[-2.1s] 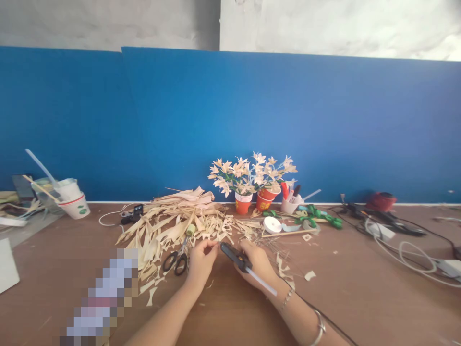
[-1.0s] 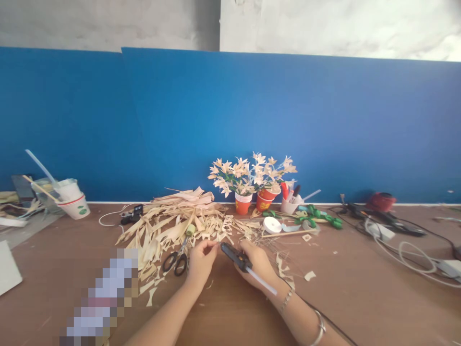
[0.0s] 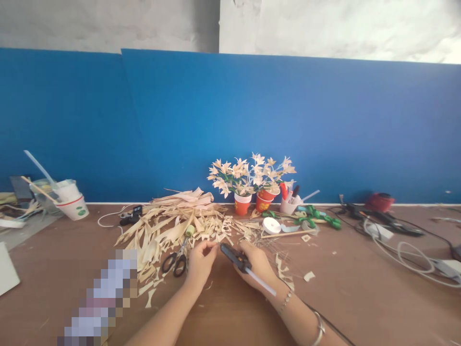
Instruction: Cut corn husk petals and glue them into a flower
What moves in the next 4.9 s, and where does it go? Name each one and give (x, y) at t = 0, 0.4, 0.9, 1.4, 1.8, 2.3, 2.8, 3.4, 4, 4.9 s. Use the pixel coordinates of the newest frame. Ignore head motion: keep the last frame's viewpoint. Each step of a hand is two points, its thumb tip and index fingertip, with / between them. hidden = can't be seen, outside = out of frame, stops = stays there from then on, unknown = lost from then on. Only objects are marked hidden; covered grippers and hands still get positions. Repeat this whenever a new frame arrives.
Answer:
black hot glue gun: (234, 258) (233, 258) (234, 258) (234, 258) (234, 259) (270, 227) (296, 239) (300, 241) stops
right hand: (241, 262)/(242, 260) (240, 262)/(241, 260) (240, 262)/(242, 260) (240, 263)/(241, 260) (239, 265)/(239, 262) (272, 242)/(271, 233) (308, 252)/(301, 240) (235, 250)/(231, 252) (228, 245)/(221, 247) (228, 247)/(223, 245)

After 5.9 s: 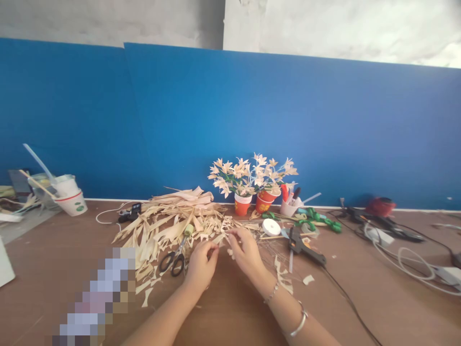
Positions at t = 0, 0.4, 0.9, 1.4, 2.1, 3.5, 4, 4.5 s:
right hand: (231, 236)/(227, 235) (225, 241)/(225, 242) (224, 241)/(225, 246) (224, 242)/(225, 246) (223, 243)/(223, 246) (224, 247)/(222, 238) (225, 246)/(224, 237) (226, 243)/(225, 236)

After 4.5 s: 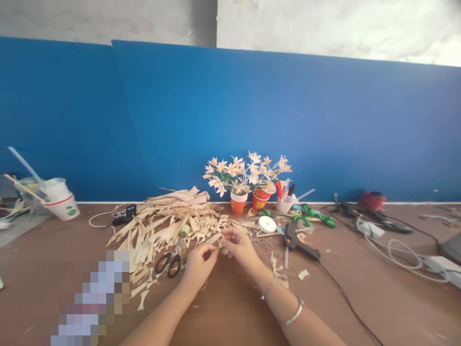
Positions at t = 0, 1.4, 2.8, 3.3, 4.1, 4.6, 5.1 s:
black hot glue gun: (295, 240) (244, 258) (230, 256) (230, 256) (230, 257) (243, 243) (297, 234)
small unfinished corn husk flower: (220, 247) (214, 243) (214, 242) (214, 242) (213, 242) (215, 243) (212, 240)
right hand: (222, 242)/(221, 235) (251, 267)/(247, 264) (237, 260)/(233, 258) (236, 259)/(235, 260) (236, 261)/(234, 259) (240, 249)/(240, 251) (301, 244)/(293, 235)

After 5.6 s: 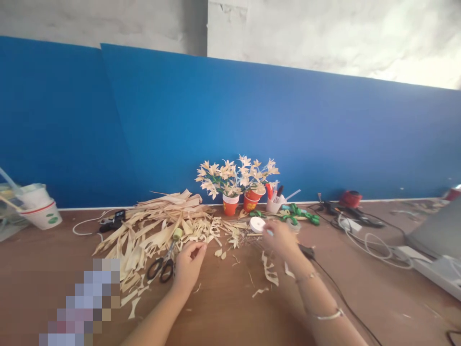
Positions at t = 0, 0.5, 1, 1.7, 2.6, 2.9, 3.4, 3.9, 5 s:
small unfinished corn husk flower: (206, 243) (207, 243) (210, 247) (210, 246) (211, 247) (211, 248) (211, 248) (213, 246) (212, 251)
small corn husk petal: (223, 256) (224, 254) (213, 246) (213, 244) hidden hidden hidden (216, 250) (213, 254)
right hand: (267, 234)/(265, 233) (228, 251)/(226, 253) (216, 244)/(216, 248) (218, 244)/(217, 248) (218, 246)/(217, 250) (218, 245)/(217, 250) (218, 245)/(217, 249) (220, 240)/(221, 248) (216, 247)/(219, 253)

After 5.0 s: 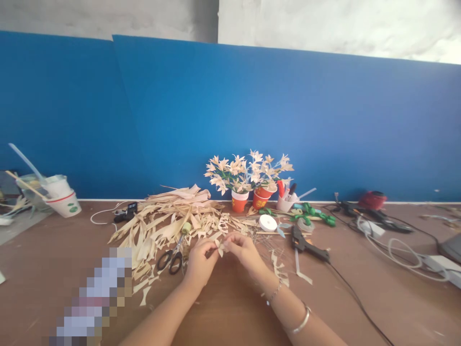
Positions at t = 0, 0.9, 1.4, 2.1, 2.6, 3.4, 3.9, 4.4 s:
black hot glue gun: (303, 242) (303, 242) (303, 242) (303, 242) (303, 242) (303, 242) (298, 236) (309, 231)
right hand: (225, 243)/(227, 249) (220, 248)/(226, 255) (223, 247)/(225, 250) (222, 247)/(226, 251) (222, 247)/(226, 251) (227, 242)/(230, 250) (295, 234)/(292, 230) (310, 238)/(310, 232)

